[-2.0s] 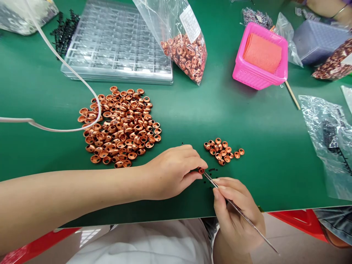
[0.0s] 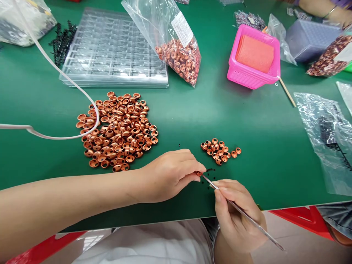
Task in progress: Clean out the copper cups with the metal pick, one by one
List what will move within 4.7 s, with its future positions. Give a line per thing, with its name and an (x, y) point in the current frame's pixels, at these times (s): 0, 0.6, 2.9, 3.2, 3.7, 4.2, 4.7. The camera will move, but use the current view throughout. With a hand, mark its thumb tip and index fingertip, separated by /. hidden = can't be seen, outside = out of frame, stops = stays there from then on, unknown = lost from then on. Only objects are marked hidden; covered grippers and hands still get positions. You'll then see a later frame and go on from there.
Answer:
metal tweezers (pick): (243, 213) (240, 212) (261, 211) (261, 212) (260, 211) stops
left hand: (199, 176)/(207, 175) (199, 176)/(204, 175) (192, 160)/(197, 153) (204, 151)/(208, 148) (193, 163)/(198, 165) (190, 167)/(197, 169) (196, 174)/(201, 169)
right hand: (218, 195)/(222, 193) (216, 194)/(218, 192) (243, 199)/(245, 198) (242, 200)/(246, 199) (240, 200)/(244, 199) (241, 198)/(243, 197) (239, 197)/(241, 196)

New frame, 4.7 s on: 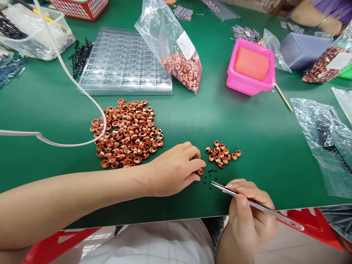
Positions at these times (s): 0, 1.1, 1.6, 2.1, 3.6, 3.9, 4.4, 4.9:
metal tweezers (pick): (257, 206) (254, 194) (252, 193) stops
right hand: (240, 195)/(241, 194) (235, 185)/(237, 181) (232, 184)/(234, 181) stops

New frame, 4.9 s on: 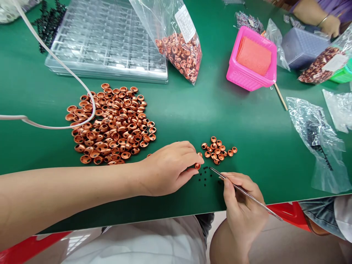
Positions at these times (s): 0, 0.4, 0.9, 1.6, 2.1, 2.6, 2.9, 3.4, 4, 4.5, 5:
metal tweezers (pick): (246, 194) (249, 196) (240, 206) (236, 207) (233, 210) (236, 210) (235, 208) (235, 208) (234, 208) (232, 210) (226, 217)
small copper cup: (197, 166) (197, 165) (197, 170) (197, 170) (197, 169) (198, 169) (198, 170) (198, 171) (197, 172) stops
left hand: (198, 168)/(203, 169) (198, 168)/(202, 167) (198, 173)/(200, 169) (198, 174)/(200, 170) (198, 171)/(201, 170) (199, 171)/(200, 171) (199, 171)/(201, 171) (197, 171)/(200, 172) (197, 171)/(199, 173) (195, 170)/(197, 174) (190, 171)/(194, 174)
right hand: (225, 182)/(230, 180) (228, 184)/(233, 183) (218, 189)/(222, 189) (214, 189)/(217, 189) (213, 190)/(214, 190) (214, 191)/(216, 191) (213, 190)/(215, 190) (213, 190)/(215, 190) (213, 191)/(214, 191) (212, 191)/(213, 190) (207, 197)/(207, 193)

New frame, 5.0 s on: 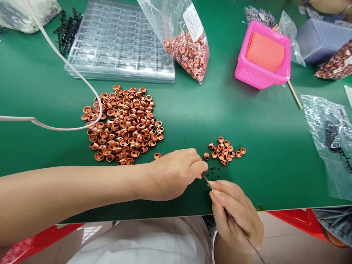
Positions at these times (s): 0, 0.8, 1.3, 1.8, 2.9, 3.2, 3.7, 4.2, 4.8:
metal tweezers (pick): (235, 221) (246, 216) (273, 229) (275, 224) (244, 213) (244, 215) (241, 218) stops
left hand: (197, 171)/(201, 175) (205, 171)/(209, 174) (207, 174)/(209, 177) (205, 174)/(206, 175) (204, 174)/(208, 175) stops
right hand: (215, 198)/(215, 195) (221, 194)/(223, 193) (258, 212)/(264, 212) (244, 202)/(250, 199) (222, 196)/(224, 194) (222, 197)/(226, 194) (218, 197)/(221, 194) stops

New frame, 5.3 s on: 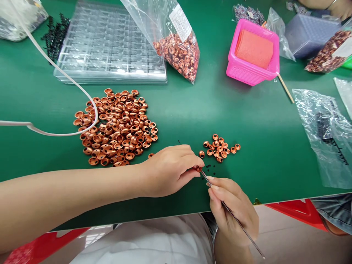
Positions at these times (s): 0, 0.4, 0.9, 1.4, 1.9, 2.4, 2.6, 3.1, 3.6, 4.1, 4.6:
metal tweezers (pick): (233, 214) (234, 214) (235, 215) (257, 235) (220, 218) (217, 221) (216, 221) (217, 215) (216, 217) (215, 213) (226, 212)
small copper cup: (199, 169) (199, 169) (199, 169) (203, 178) (202, 190) (202, 193) (202, 193) (202, 190) (202, 189) (201, 187) (202, 180)
left hand: (199, 171)/(204, 170) (200, 171)/(204, 170) (201, 170)/(204, 170) (202, 180)/(207, 181) (204, 194)/(207, 193) (203, 194)/(204, 196) (202, 193)/(204, 197) (200, 190)/(204, 195) (201, 190)/(203, 196) (200, 187)/(203, 194) (200, 181)/(205, 185)
right hand: (212, 195)/(213, 190) (214, 194)/(215, 191) (214, 195)/(216, 191) (239, 209)/(230, 195) (211, 203)/(204, 195) (215, 213)/(199, 199) (215, 212)/(197, 198) (215, 208)/(198, 196) (212, 207)/(197, 197) (209, 203)/(199, 198) (216, 192)/(212, 186)

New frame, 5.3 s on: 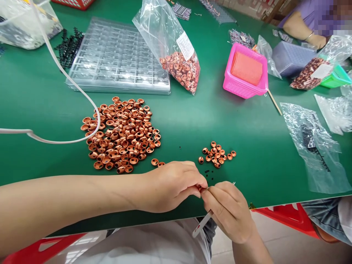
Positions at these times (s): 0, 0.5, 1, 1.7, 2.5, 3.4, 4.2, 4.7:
metal tweezers (pick): (213, 210) (214, 214) (211, 211) (271, 210) (264, 192) (244, 190) stops
small copper cup: (201, 160) (201, 160) (201, 160) (201, 160) hidden (197, 172) stops
left hand: (201, 189)/(206, 194) (201, 190)/(206, 195) (200, 190)/(202, 195) (162, 168)/(153, 174) (198, 163)/(197, 166) (196, 171)/(198, 174) (195, 171)/(199, 171) (195, 172)/(200, 171)
right hand: (210, 205)/(200, 191) (210, 205)/(201, 195) (205, 205)/(195, 194) (251, 195)/(253, 197) (244, 188)/(238, 182) (224, 183)/(225, 178) (223, 184)/(225, 180) (221, 184)/(223, 180)

